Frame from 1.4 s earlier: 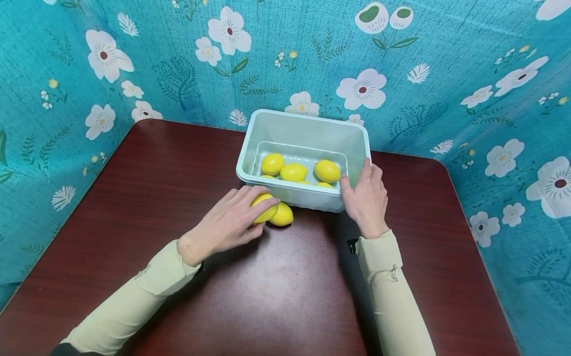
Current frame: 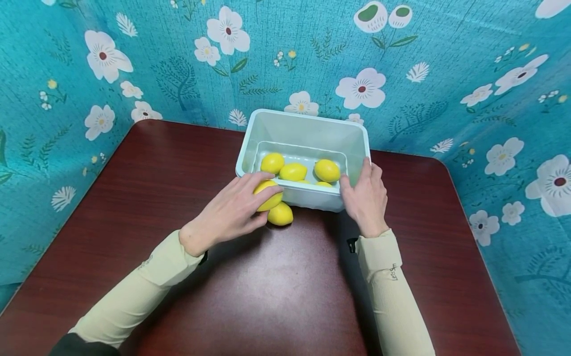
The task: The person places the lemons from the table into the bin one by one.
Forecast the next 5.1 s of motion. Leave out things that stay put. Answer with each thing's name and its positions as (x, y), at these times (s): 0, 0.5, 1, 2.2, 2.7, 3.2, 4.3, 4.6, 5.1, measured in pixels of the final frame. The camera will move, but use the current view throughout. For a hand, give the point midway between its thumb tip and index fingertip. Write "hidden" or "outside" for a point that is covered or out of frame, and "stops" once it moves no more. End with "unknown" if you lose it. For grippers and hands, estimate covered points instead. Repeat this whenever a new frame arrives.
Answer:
yellow lemon: (268, 195) (267, 190) (272, 186) (283, 176) (285, 172) (290, 168) (298, 166) (279, 169) (279, 169)
left hand: (278, 201) (279, 196) (282, 191) (290, 178) (293, 174) (297, 171) (305, 167) (304, 166) (289, 168)

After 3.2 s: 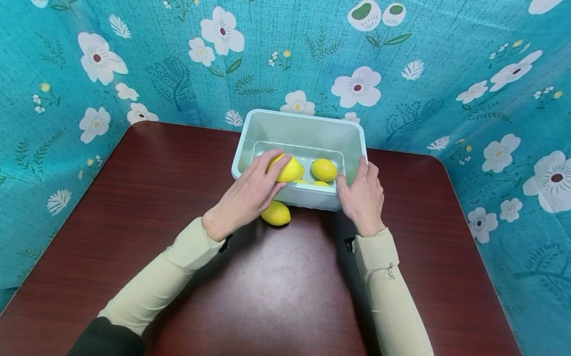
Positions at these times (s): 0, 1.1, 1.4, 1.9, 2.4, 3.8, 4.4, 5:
left hand: (293, 171) (300, 167) (299, 166) (284, 168) (283, 179) (292, 211) (291, 218) (286, 220)

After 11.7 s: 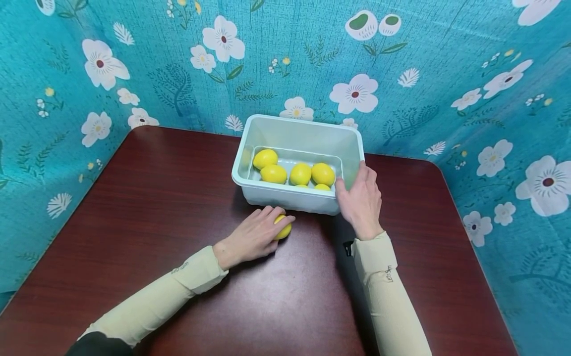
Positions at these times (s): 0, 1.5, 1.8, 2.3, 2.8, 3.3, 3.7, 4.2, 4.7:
yellow lemon: (280, 226) (284, 227) (286, 226) (289, 225) (290, 221) (292, 218) (292, 216) (293, 212) (294, 205)
left hand: (290, 229) (295, 229) (297, 228) (298, 228) (299, 224) (300, 223) (301, 221) (302, 218) (305, 212)

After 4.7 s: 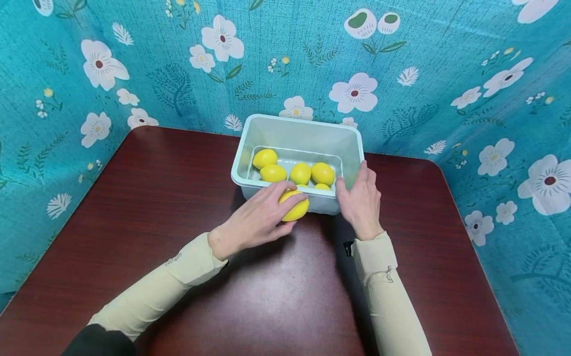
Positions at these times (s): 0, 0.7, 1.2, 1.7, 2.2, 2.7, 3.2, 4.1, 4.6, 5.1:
yellow lemon: (294, 205) (296, 199) (296, 195) (297, 188) (293, 178) (295, 171) (296, 171) (305, 171) (290, 160) (290, 160)
left hand: (304, 211) (307, 206) (307, 200) (304, 192) (302, 182) (305, 174) (307, 173) (312, 173) (295, 166) (292, 169)

